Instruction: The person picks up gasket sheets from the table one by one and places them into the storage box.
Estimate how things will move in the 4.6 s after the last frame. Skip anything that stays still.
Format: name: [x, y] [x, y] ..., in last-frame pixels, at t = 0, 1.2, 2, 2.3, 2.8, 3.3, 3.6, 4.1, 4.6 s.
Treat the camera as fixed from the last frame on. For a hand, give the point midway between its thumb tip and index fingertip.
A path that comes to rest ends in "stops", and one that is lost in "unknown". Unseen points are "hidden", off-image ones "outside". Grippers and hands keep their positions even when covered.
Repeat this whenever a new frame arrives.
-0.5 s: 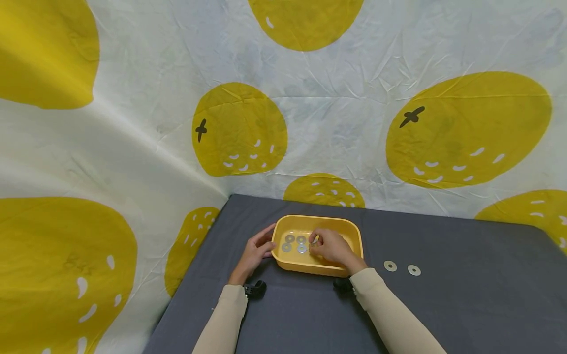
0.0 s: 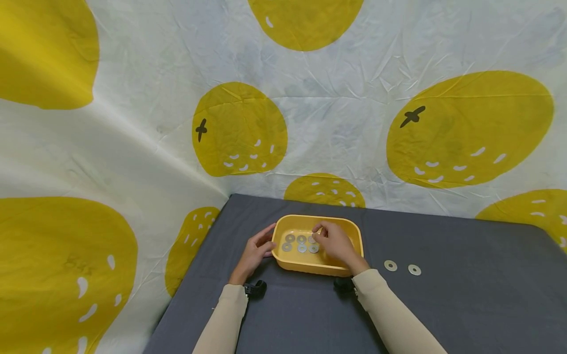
round silver metal gasket: [391, 265] [391, 265] [389, 265] [389, 265] [388, 263] [385, 259] [383, 252] [380, 248] [372, 248]
right hand: [318, 236] [396, 252] [398, 269] [397, 268] [392, 265] [389, 261] [386, 255] [383, 251] [375, 251]

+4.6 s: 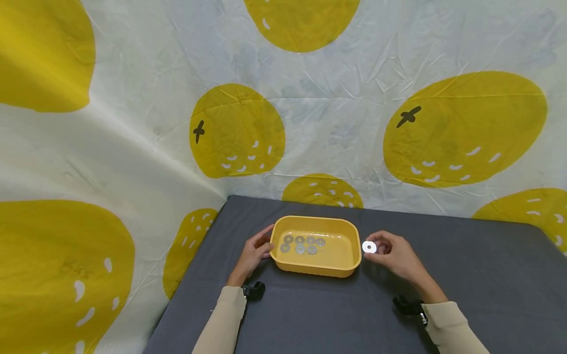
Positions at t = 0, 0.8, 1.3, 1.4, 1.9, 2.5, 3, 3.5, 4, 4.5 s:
round silver metal gasket: [369, 247] [353, 241] [335, 234] [330, 234] [309, 239] [298, 246] [291, 250] [290, 253] stops
right hand: [373, 250] [358, 244] [338, 238] [333, 238] [313, 245] [301, 252] [294, 254] [292, 256] [293, 256] [302, 237]

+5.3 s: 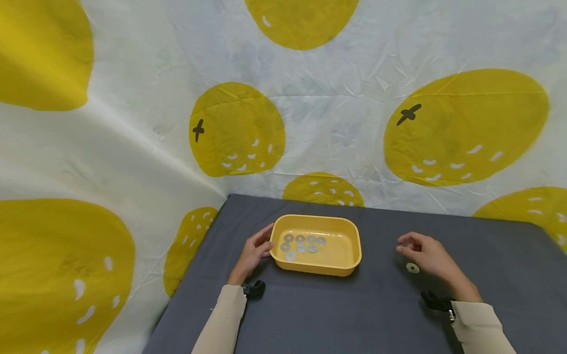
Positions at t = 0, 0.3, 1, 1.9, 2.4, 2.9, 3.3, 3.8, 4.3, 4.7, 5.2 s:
round silver metal gasket: [412, 267] [412, 267] [413, 267] [409, 258] [400, 252] [390, 248] [384, 247] [374, 248] [356, 245] [340, 242] [322, 241]
right hand: [404, 247] [416, 264] [420, 269] [412, 263] [403, 256] [392, 252] [387, 250] [378, 251] [359, 250] [343, 247] [324, 246]

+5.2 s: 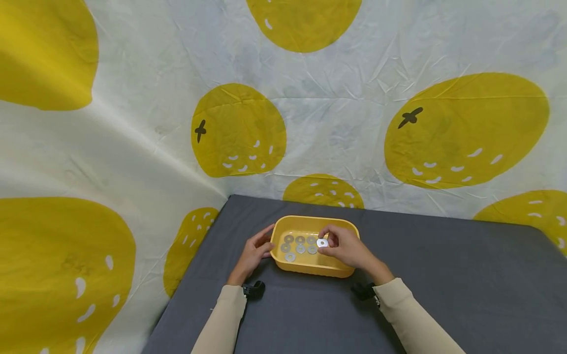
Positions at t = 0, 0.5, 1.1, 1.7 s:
round silver metal gasket: [322, 243] [311, 247] [303, 251] [303, 254]
right hand: [325, 248] [313, 251] [306, 255] [304, 257]

